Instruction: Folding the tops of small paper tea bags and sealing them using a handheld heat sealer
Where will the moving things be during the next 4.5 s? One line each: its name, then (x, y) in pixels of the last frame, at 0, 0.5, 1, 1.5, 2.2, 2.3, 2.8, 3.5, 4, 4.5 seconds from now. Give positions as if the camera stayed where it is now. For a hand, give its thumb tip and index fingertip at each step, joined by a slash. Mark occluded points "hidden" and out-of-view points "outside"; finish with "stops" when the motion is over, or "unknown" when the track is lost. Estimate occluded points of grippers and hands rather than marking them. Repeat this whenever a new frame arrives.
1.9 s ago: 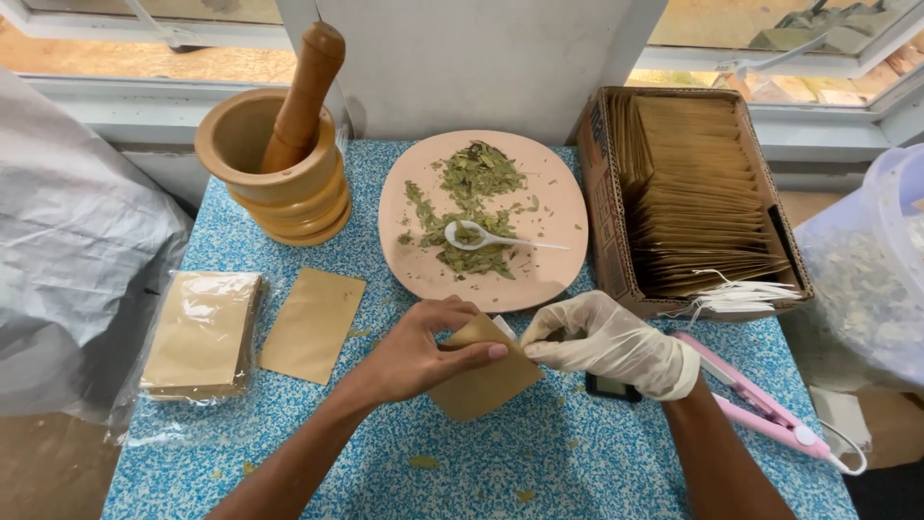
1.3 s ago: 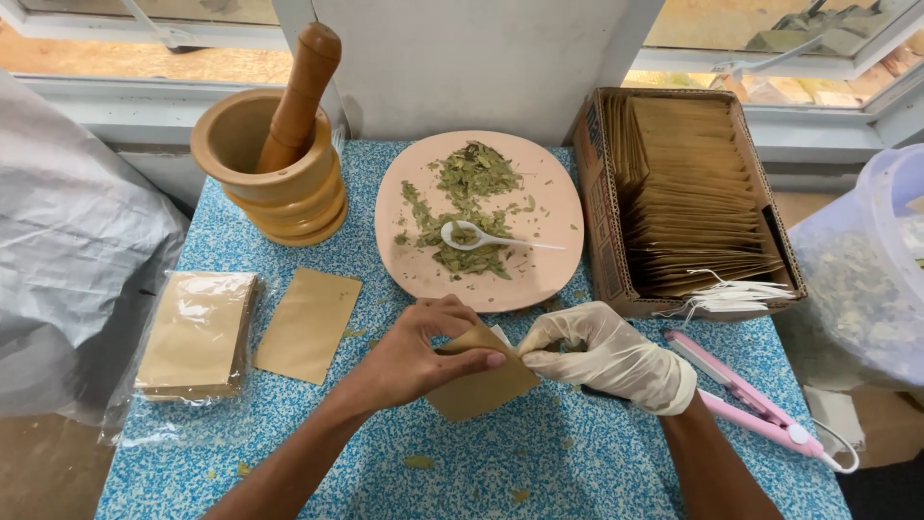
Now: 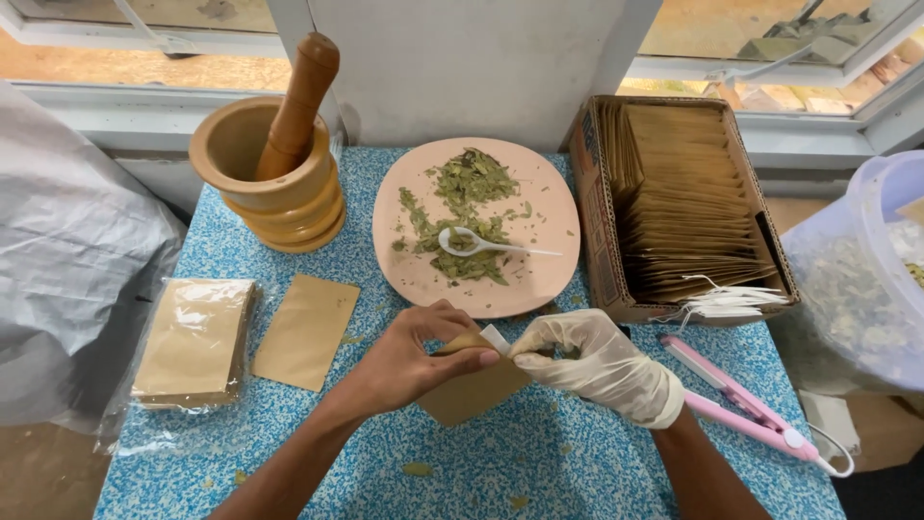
brown paper pouch: (475, 380) (472, 379) (472, 379) (471, 377) (472, 379) (472, 374) (468, 361) (479, 354) (539, 255) (488, 270)
white filled tea bag: (495, 339) (492, 339) (491, 338) (488, 336) (489, 338) (487, 337) (483, 322) (481, 292) (397, 260) hidden
left hand: (494, 356)/(492, 361) (497, 356)/(493, 360) (496, 359)/(493, 358) (496, 362)/(494, 353) (495, 360)/(496, 353) (496, 363)/(493, 354) (488, 350)/(479, 346) (477, 326)/(473, 299) (422, 275)/(415, 260) (430, 273)/(434, 288)
right hand: (514, 355)/(515, 363) (514, 355)/(510, 361) (516, 352)/(509, 356) (514, 352)/(507, 354) (513, 355)/(508, 354) (513, 357)/(506, 358) (514, 340)/(503, 338) (512, 334)/(510, 323) (599, 258)/(605, 257) (555, 264)/(557, 282)

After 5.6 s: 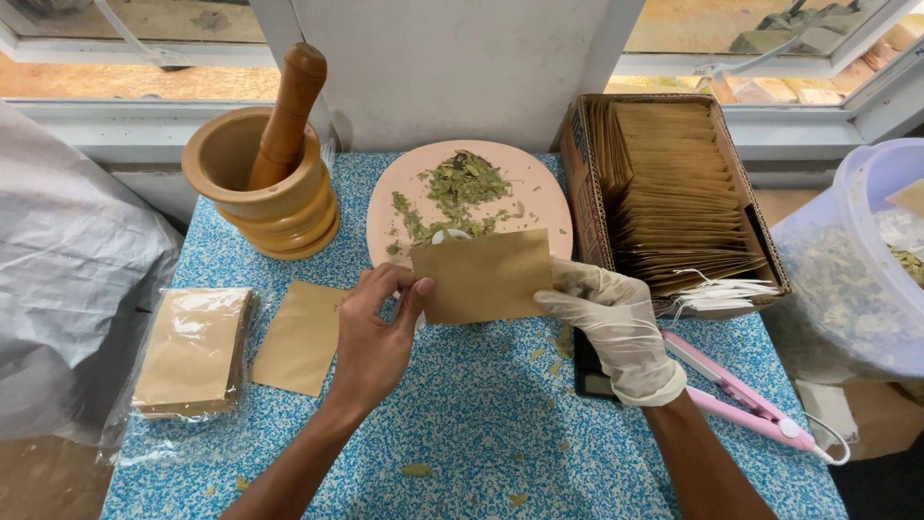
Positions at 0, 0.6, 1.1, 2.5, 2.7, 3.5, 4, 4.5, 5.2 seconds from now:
brown paper pouch: (484, 277) (493, 282) (489, 281) (494, 294) (484, 304) (486, 298) (485, 299) (490, 302) (503, 276)
right hand: (529, 313)/(544, 290) (536, 283)/(552, 264) (529, 295)/(544, 273) (536, 293)/(544, 289) (530, 296)/(532, 294) (545, 303)/(538, 291) (542, 308)/(541, 301) (544, 309)/(527, 303) (556, 280)/(535, 262)

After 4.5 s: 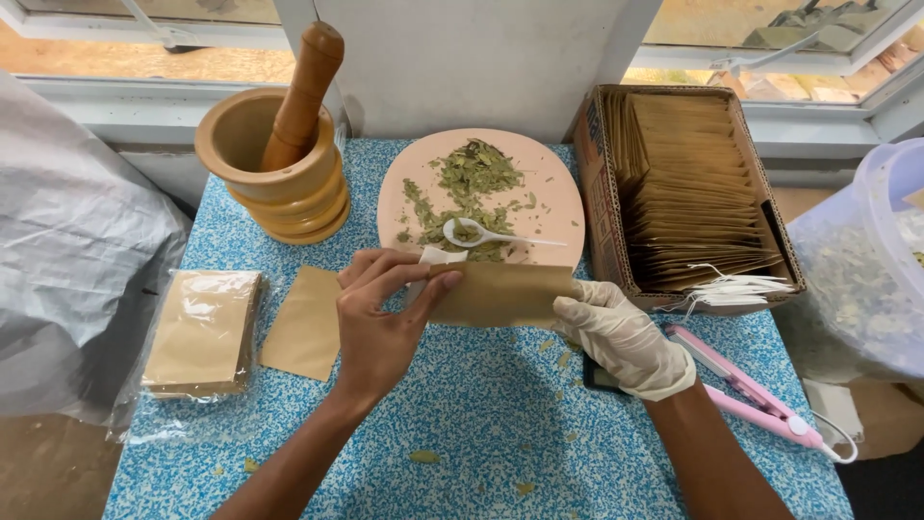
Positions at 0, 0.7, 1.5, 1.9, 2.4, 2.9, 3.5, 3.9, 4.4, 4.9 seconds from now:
brown paper pouch: (501, 293) (516, 267) (501, 287) (505, 295) (499, 300) (503, 304) (505, 303) (520, 274) (524, 274) (518, 283)
white filled tea bag: (437, 260) (427, 267) (442, 258) (448, 263) (438, 257) (448, 263) (436, 260) (437, 280) stops
left hand: (451, 273)/(443, 270) (452, 273)/(442, 277) (441, 273)/(439, 278) (448, 281)/(446, 279) (441, 269)/(443, 272) (448, 273)/(450, 275) (448, 271)/(448, 275) (457, 281)/(452, 285) stops
right hand: (554, 301)/(538, 296) (569, 273)/(547, 253) (545, 300)/(527, 286) (561, 315)/(544, 303) (546, 308)/(522, 288) (547, 323)/(522, 300) (543, 319)/(516, 292) (557, 294)/(533, 263) (565, 290)/(548, 266) (562, 279)/(541, 270)

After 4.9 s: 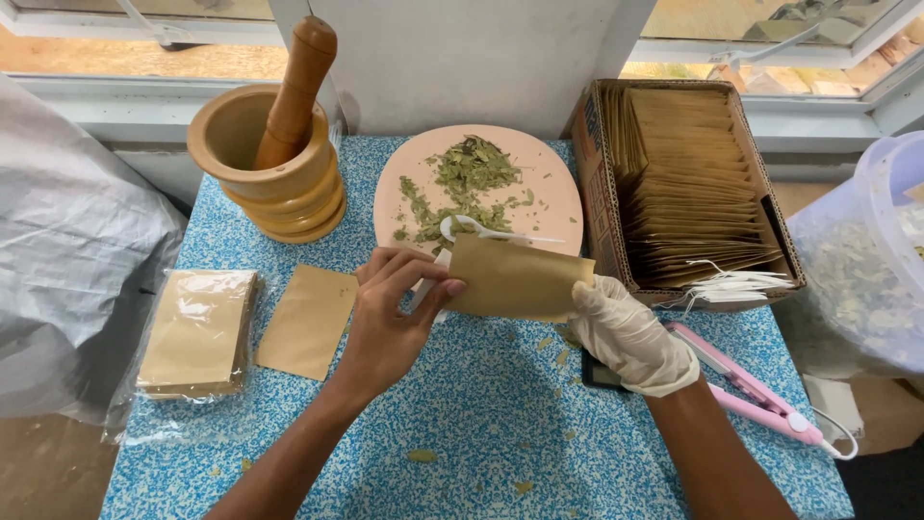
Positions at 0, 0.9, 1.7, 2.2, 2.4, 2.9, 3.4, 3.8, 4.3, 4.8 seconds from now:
brown paper pouch: (518, 279) (473, 329) (457, 340) (421, 312) (426, 314) (428, 312) (420, 306) stops
white filled tea bag: (433, 274) (484, 244) (524, 292) (488, 254) (490, 260) (529, 236) (533, 263) (522, 275) (513, 291) (508, 293)
left hand: (459, 283)/(454, 280) (520, 388)/(505, 279) (529, 396)/(517, 305) (501, 355)/(477, 267) (504, 366)/(486, 274) (507, 369)/(488, 268) (504, 351)/(462, 247) (510, 350)/(465, 250) (510, 343)/(460, 245) (506, 353)/(462, 247)
right hand: (562, 274)/(541, 266) (549, 309)/(478, 304) (549, 338)/(480, 330) (637, 275)/(521, 271) (516, 289)/(526, 241) (530, 240)/(539, 236) (518, 277)/(535, 262) (498, 282)/(511, 271) (485, 306)/(501, 290) (467, 318)/(488, 289)

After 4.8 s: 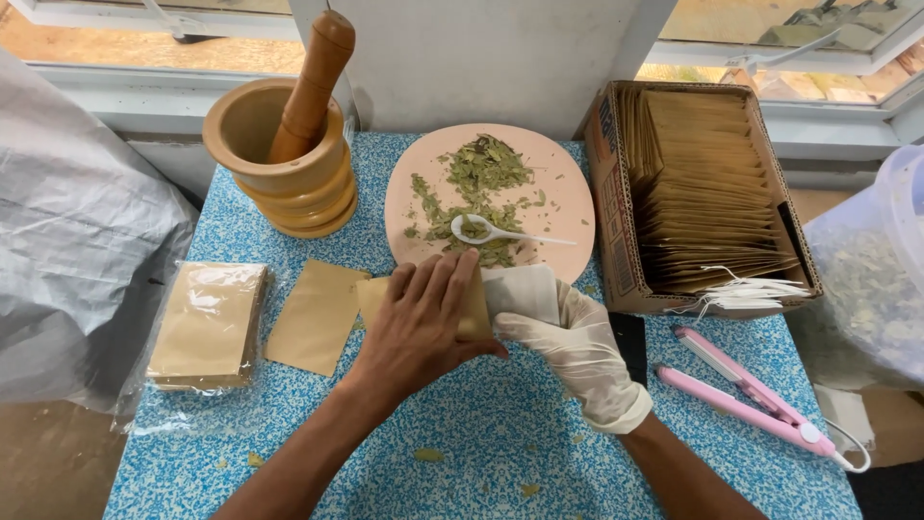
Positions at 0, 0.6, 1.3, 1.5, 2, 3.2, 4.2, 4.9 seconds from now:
brown paper pouch: (427, 306) (432, 318) (446, 332) (447, 333) (452, 330) (456, 338) (468, 348) (464, 343)
white filled tea bag: (518, 298) (516, 312) (516, 323) hidden hidden (530, 354) (533, 362) hidden
left hand: (514, 357)/(474, 250) (512, 383)/(489, 267) (514, 412)/(504, 291) (513, 411)/(502, 298) (516, 417)/(502, 304) (514, 427)/(517, 289) (516, 437)/(527, 309) (523, 430)/(518, 316)
right hand: (476, 321)/(498, 293) (515, 365)/(509, 327) (525, 430)/(487, 341) (516, 437)/(475, 338) (509, 432)/(473, 328) (548, 368)/(514, 345) (558, 386)/(558, 303) (548, 374)/(542, 300)

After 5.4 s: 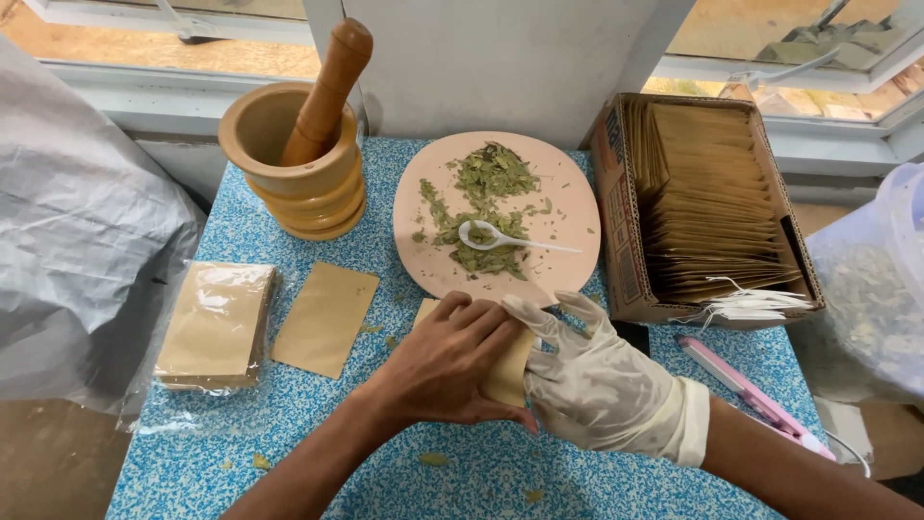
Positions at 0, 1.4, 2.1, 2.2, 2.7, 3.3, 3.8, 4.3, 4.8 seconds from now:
brown paper pouch: (474, 351) (471, 353) (476, 364) (480, 364) (481, 350) (485, 355) (487, 349) (483, 344) (468, 332)
left hand: (537, 435)/(528, 325) (529, 442)/(527, 329) (535, 454)/(530, 346) (538, 458)/(531, 343) (535, 429)/(517, 324) (535, 434)/(521, 330) (538, 432)/(527, 318) (533, 426)/(521, 307) (529, 401)/(507, 281)
right hand: (541, 368)/(521, 337) (546, 384)/(549, 322) (542, 381)/(549, 327) (541, 378)/(549, 327) (550, 369)/(551, 326) (549, 354)/(536, 316) (561, 340)/(532, 305) (579, 340)/(546, 318) (535, 324)/(535, 310)

